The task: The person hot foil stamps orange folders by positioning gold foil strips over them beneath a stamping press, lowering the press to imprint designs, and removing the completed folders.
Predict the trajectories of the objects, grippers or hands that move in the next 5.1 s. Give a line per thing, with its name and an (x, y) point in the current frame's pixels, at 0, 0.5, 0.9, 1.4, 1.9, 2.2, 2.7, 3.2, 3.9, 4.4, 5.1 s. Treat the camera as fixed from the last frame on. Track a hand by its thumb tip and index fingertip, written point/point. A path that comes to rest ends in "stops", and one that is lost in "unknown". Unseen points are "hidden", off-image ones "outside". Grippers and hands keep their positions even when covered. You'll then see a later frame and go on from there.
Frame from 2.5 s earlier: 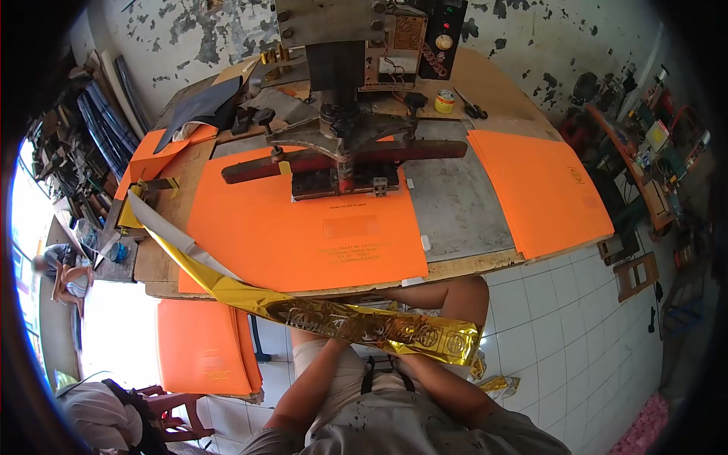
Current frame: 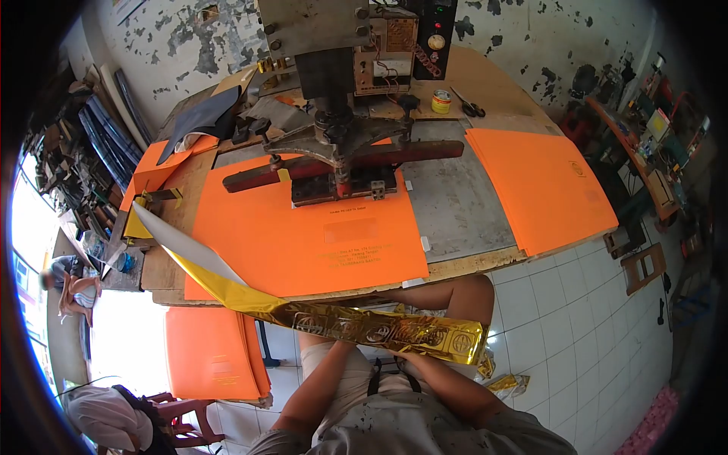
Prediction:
gold foil strip: hidden hidden hidden (295, 326) (320, 289) (324, 255) (328, 221) (313, 209) (287, 205) stops

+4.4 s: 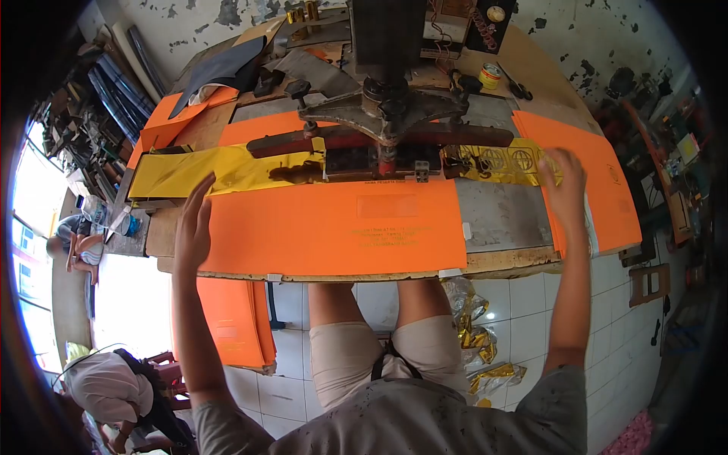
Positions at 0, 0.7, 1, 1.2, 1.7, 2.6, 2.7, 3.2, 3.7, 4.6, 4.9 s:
gold foil strip: (313, 167) (313, 167) (313, 167) (313, 167) (327, 180) (317, 261) (320, 263) (315, 250) (313, 259) (321, 262) (321, 261)
left hand: (207, 201)/(213, 185) (386, 303)/(392, 301) (388, 301)/(393, 299) (387, 303)/(394, 302) (381, 302)/(389, 303) (439, 348)/(444, 302) (435, 351)/(445, 305) (440, 356)/(454, 319) (431, 343)/(443, 324) (413, 327)/(439, 325) (416, 330)/(443, 327)
right hand: (542, 163)/(549, 154) (504, 218)/(512, 199) (500, 221)/(505, 197) (498, 215)/(503, 190) (499, 233)/(504, 213) (506, 374)/(515, 349) (503, 377)/(512, 351) (500, 343)/(512, 299) (503, 328)/(508, 327) (528, 304)/(532, 306) (527, 299)/(532, 301)

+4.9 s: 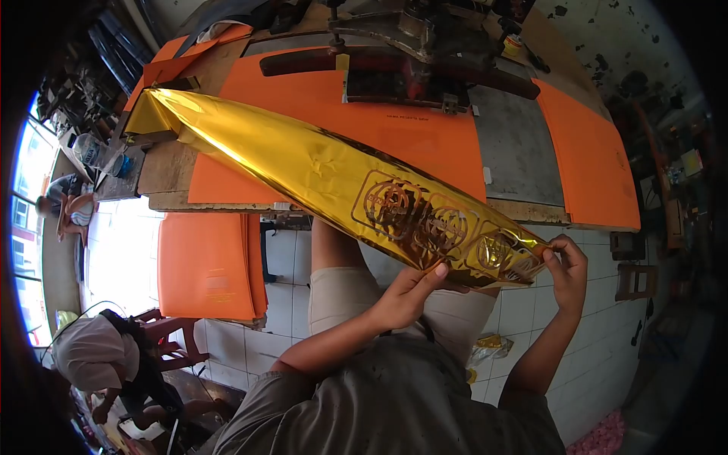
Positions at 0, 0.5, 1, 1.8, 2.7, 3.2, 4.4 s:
gold foil strip: (341, 184) (342, 181) (341, 185) (349, 210) (354, 153) (369, 108) (345, 96)
left hand: (441, 266)/(465, 268) (445, 265)/(463, 274) (446, 270)/(466, 274) (429, 315)/(447, 304) (216, 120)/(216, 101) (247, 98)/(243, 84) (202, 156)/(218, 138)
right hand: (546, 250)/(549, 254) (547, 247)/(550, 251) (549, 246)/(552, 252) (553, 298)/(558, 300) (564, 210)/(567, 217) (554, 123)/(561, 128) (549, 140)/(559, 131)

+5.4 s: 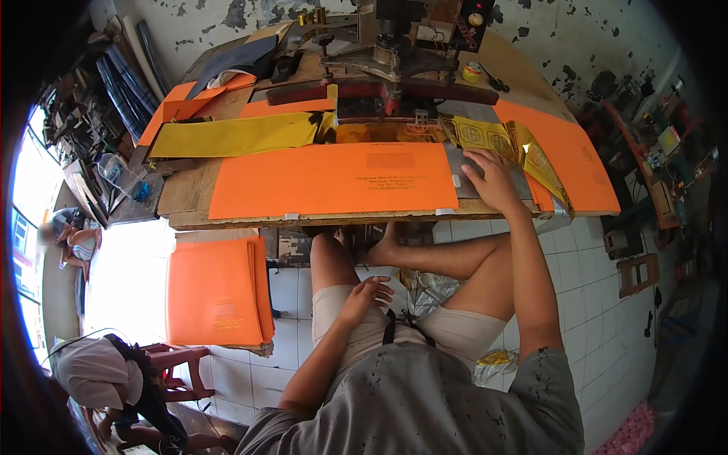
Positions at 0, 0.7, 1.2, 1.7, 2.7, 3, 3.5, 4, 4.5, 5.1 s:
gold foil strip: (344, 133) (349, 136) (341, 200) (316, 267) (265, 316) (271, 302) (187, 185) stops
orange folder: (337, 164) (337, 164) (337, 164) (337, 164) (337, 164) (337, 164) (337, 155) (329, 157) (338, 170) (349, 185)
left hand: (375, 279)/(389, 280) (378, 279)/(393, 282) (396, 271)/(406, 250) (337, 310)/(369, 264) (208, 306)/(217, 299) (214, 283)/(189, 288) (235, 189)/(216, 184) (215, 183)/(206, 167) (193, 197)/(185, 177) (362, 224)/(357, 190)
right hand: (465, 168)/(467, 153) (480, 189)/(479, 177) (492, 270)/(492, 254) (472, 345)/(459, 332) (473, 230)/(499, 205) (477, 228)/(492, 206) (443, 180)/(459, 167) (434, 175)/(447, 160) (459, 189)/(458, 182) (462, 247)/(464, 232)

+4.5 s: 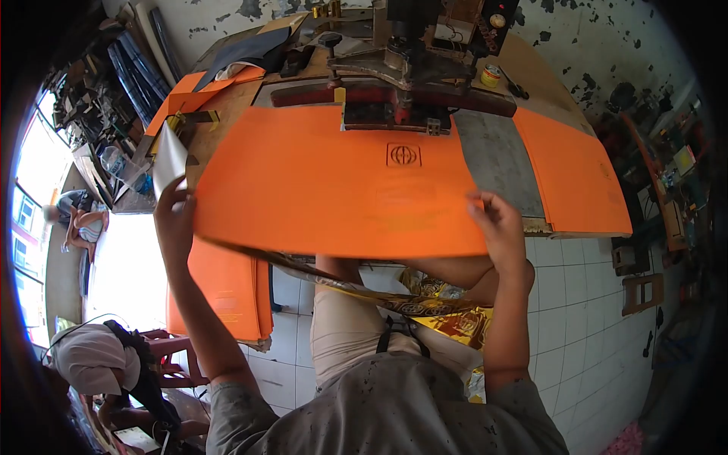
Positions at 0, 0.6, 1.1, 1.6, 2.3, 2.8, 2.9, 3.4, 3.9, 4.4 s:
orange folder: (339, 182) (350, 207) (351, 193) (353, 188) (356, 187) (356, 190) (356, 188) (356, 192) (355, 206) (365, 228)
left hand: (191, 199)/(184, 177) (362, 238)/(359, 202) (391, 243)/(391, 207) (391, 243)/(391, 208) unknown
right hand: (468, 206)/(468, 198) (466, 267)/(470, 251) (398, 240)/(404, 193) (399, 231)/(403, 186) (406, 240)/(410, 195) (420, 226)/(430, 185) (405, 242)/(408, 200) (490, 224)/(494, 212) (460, 264)/(458, 248) (468, 289)/(470, 261)

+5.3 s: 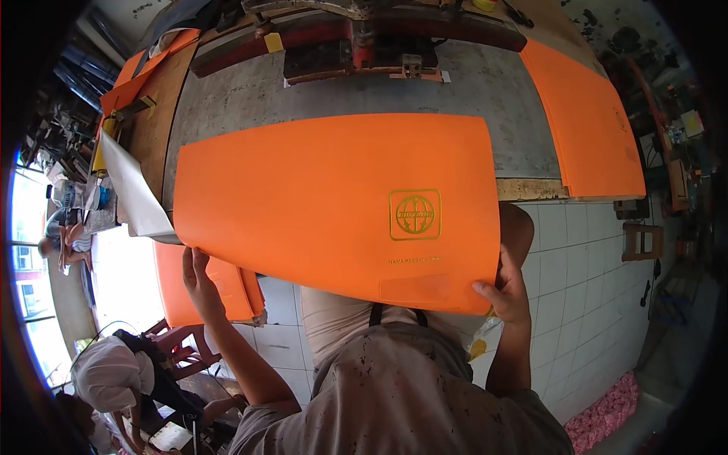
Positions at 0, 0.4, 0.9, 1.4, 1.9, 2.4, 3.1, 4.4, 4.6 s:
orange folder: (339, 209) (347, 213) (362, 218) (393, 218) (477, 226) (595, 134) (589, 122) (597, 135) (597, 135)
orange folder: (222, 287) (222, 287) (222, 287) (222, 287) (222, 287) (222, 287) (201, 282) (193, 286) (198, 297)
left hand: (193, 251)/(199, 241) (185, 258)/(193, 249) (189, 261)/(194, 249) (200, 259)/(204, 247) (252, 270)/(250, 249) (565, 177)/(542, 128) (236, 267)/(221, 262) (213, 306)/(214, 309) (259, 324)/(246, 318)
right hand: (478, 281)/(482, 238) (489, 275)/(497, 227) (506, 275)/(522, 223) (531, 270)/(545, 221) (604, 236)/(614, 199) (664, 141)/(673, 132) (593, 136)/(602, 122) (298, 341)/(285, 315) (250, 334)/(239, 302)

